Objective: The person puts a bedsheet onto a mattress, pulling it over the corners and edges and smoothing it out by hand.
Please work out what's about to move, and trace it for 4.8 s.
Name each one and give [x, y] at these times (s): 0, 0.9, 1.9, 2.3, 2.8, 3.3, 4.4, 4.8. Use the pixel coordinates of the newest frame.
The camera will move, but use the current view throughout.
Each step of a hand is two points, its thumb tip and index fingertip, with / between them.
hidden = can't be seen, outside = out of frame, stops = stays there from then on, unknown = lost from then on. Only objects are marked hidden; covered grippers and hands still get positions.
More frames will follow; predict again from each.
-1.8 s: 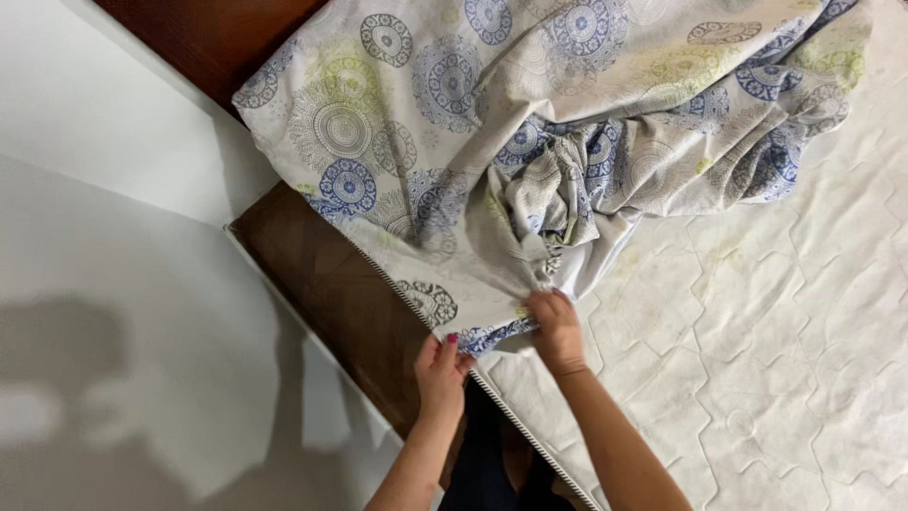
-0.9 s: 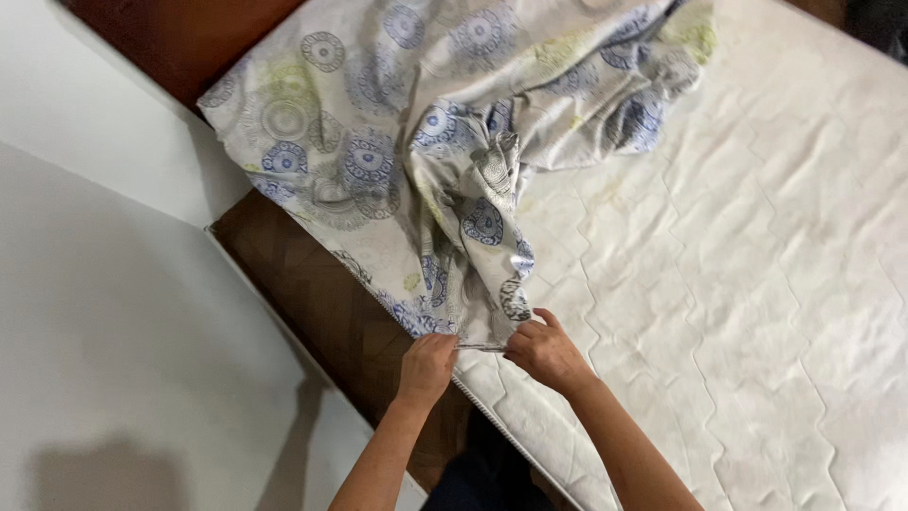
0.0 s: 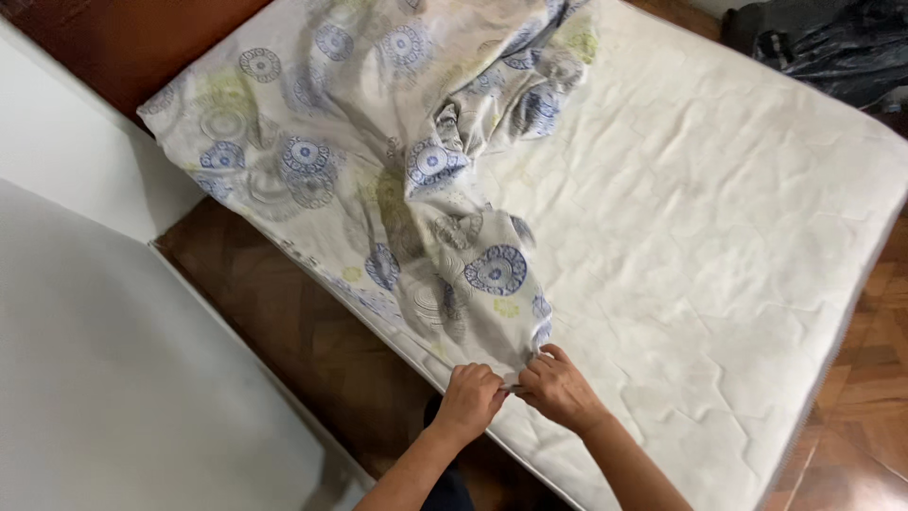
white bedsheet with blue, grey and green medallions: [390, 163] [454, 218] [674, 353] [628, 363] [592, 398] [717, 429] [679, 441] [642, 416]
left hand: [505, 391]/[499, 388] [596, 481]/[584, 477] outside outside outside outside outside outside
right hand: [517, 383]/[531, 383] [700, 426]/[702, 422] outside outside outside outside outside outside/[781, 506]

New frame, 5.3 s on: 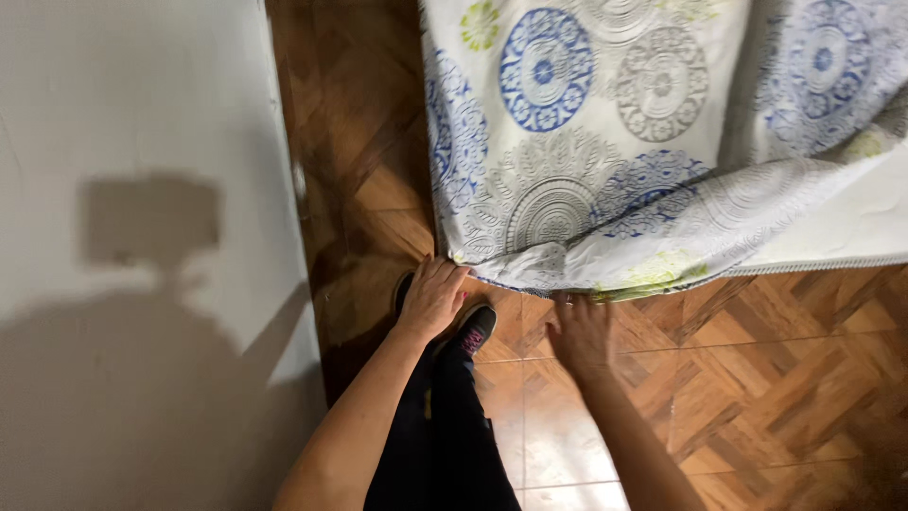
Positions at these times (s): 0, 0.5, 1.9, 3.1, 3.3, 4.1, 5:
white bedsheet with blue, grey and green medallions: [624, 135] [572, 142] [533, 157] [599, 150] [605, 153] [679, 50] outside
left hand: [461, 293]/[468, 268] [430, 270]/[429, 271] [436, 168]/[438, 155] [467, 193]/[473, 181] [460, 218]/[467, 199] [639, 271]/[636, 274] [880, 265]/[862, 275]
right hand: [549, 325]/[558, 287] [472, 315]/[469, 284] [438, 284]/[432, 268] [444, 273]/[455, 242] [460, 289]/[463, 267] [711, 261]/[763, 263] [846, 293]/[817, 291]

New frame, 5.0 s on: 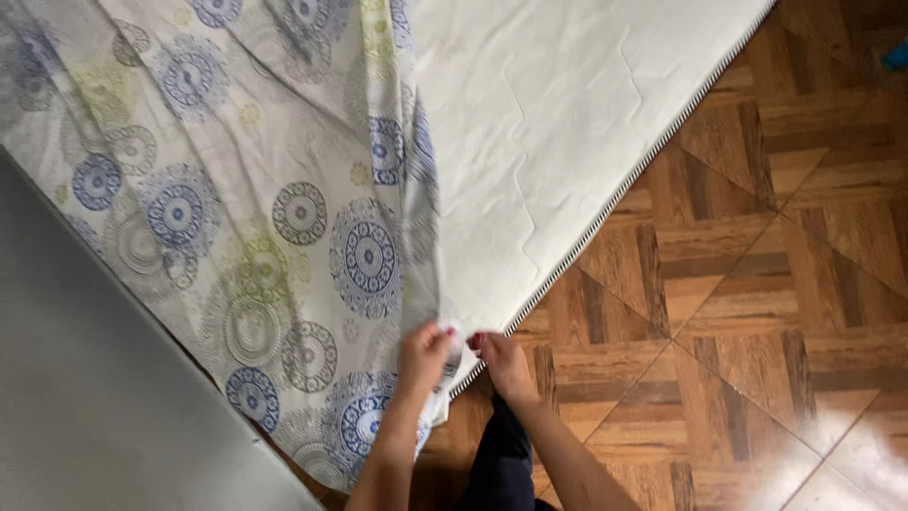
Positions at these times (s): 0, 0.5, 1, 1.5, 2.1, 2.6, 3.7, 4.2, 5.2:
white bedsheet with blue, grey and green medallions: [255, 199] [229, 167] [279, 138] [284, 64] [235, 1] outside outside outside outside
left hand: [447, 333]/[438, 351] [357, 334]/[371, 326] [529, 245]/[514, 233] [518, 251]/[522, 266] [529, 149]/[505, 115] [513, 102]/[514, 101] [535, 85]/[514, 72] [564, 30]/[569, 57] outside
right hand: [478, 342]/[473, 349] [454, 253]/[454, 249] [520, 238]/[520, 233] [506, 209]/[478, 194] [528, 93]/[529, 97] [548, 36]/[537, 23] [534, 23]/[534, 33] outside outside

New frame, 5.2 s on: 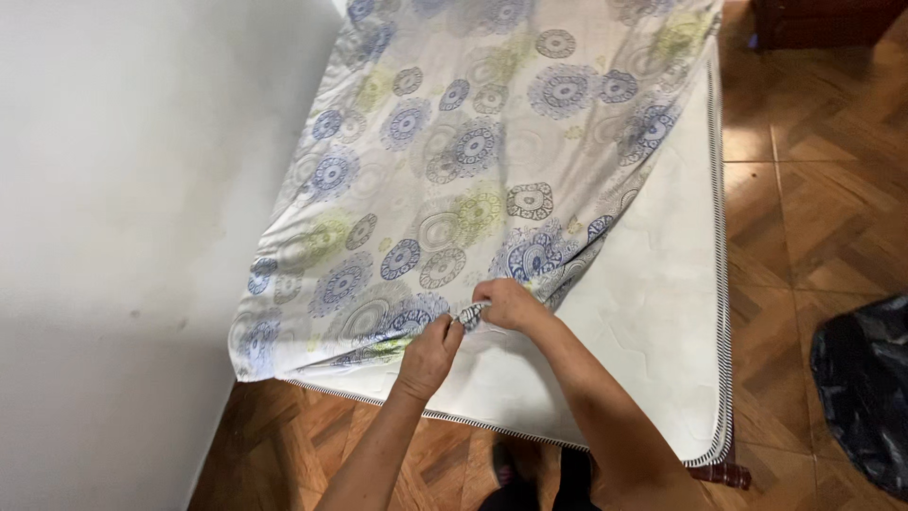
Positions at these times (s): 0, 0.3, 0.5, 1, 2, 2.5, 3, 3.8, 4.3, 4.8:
white bedsheet with blue, grey and green medallions: [454, 170] [450, 175] [450, 170] [446, 175] [475, 196] [450, 207] [475, 197] [613, 206] [604, 209] [554, 273]
left hand: [455, 331]/[456, 325] [454, 333]/[456, 327] [469, 341]/[463, 344] [488, 370]/[469, 372] [611, 375]/[602, 374] [639, 355]/[643, 355] [638, 434]/[638, 437] [730, 368]/[731, 365] [764, 432]/[756, 402] [707, 466]/[707, 448]
right hand: [486, 317]/[471, 308] [484, 327]/[480, 320] [473, 334]/[471, 312] [525, 308]/[519, 320] [722, 343]/[727, 331] [692, 355]/[679, 348] [806, 370]/[846, 360] outside [776, 377]/[772, 367] [764, 426]/[757, 416]

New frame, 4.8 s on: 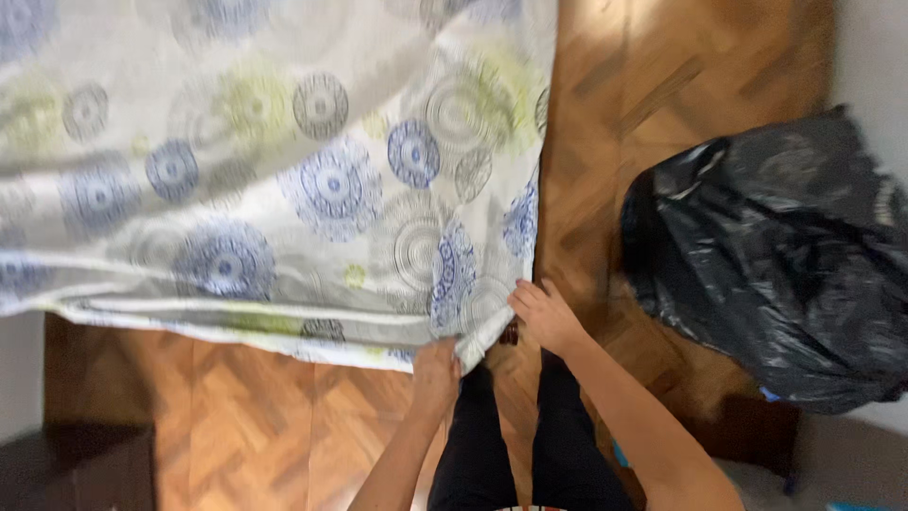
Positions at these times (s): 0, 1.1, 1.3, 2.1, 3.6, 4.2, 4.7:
white bedsheet with blue, grey and green medallions: [284, 163] [361, 243] [359, 237] [359, 194] outside outside outside
left hand: [458, 355]/[460, 339] [489, 357]/[478, 337] [485, 350]/[475, 334] [510, 351]/[509, 333] [492, 180]/[494, 173] outside outside
right hand: [516, 310]/[513, 301] [495, 320]/[501, 304] [498, 318]/[502, 300] [519, 298]/[523, 312] [585, 117]/[577, 127] outside outside

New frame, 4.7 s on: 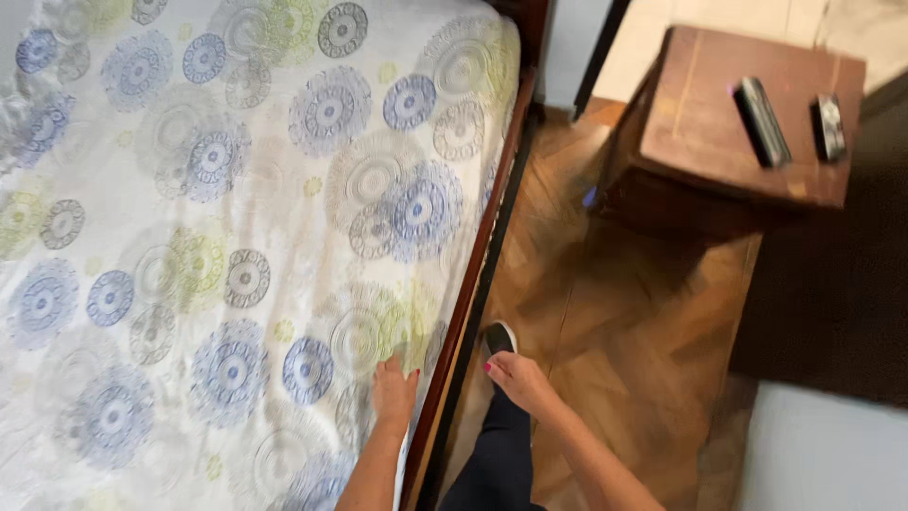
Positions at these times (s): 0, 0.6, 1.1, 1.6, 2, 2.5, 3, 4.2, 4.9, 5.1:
white bedsheet with blue, grey and green medallions: [234, 241] [277, 212] [286, 208] [311, 125] [334, 87] [347, 62] [345, 83] [353, 196] [366, 217] [368, 218]
left hand: [415, 373]/[396, 359] [423, 317]/[415, 317] [423, 300]/[422, 302] [462, 148]/[446, 139] [471, 123]/[461, 117] [471, 110]/[471, 109] [475, 106]/[475, 105] [454, 219]/[447, 225] [479, 231]/[479, 239] [467, 235]/[463, 242]
right hand: [491, 368]/[498, 379] [465, 180]/[486, 189] [480, 171]/[491, 177] [491, 127]/[497, 140] [491, 77]/[502, 84] [494, 86]/[495, 88] [493, 88]/[499, 92] [486, 148]/[486, 152] [501, 144]/[505, 149] [498, 144]/[499, 149]

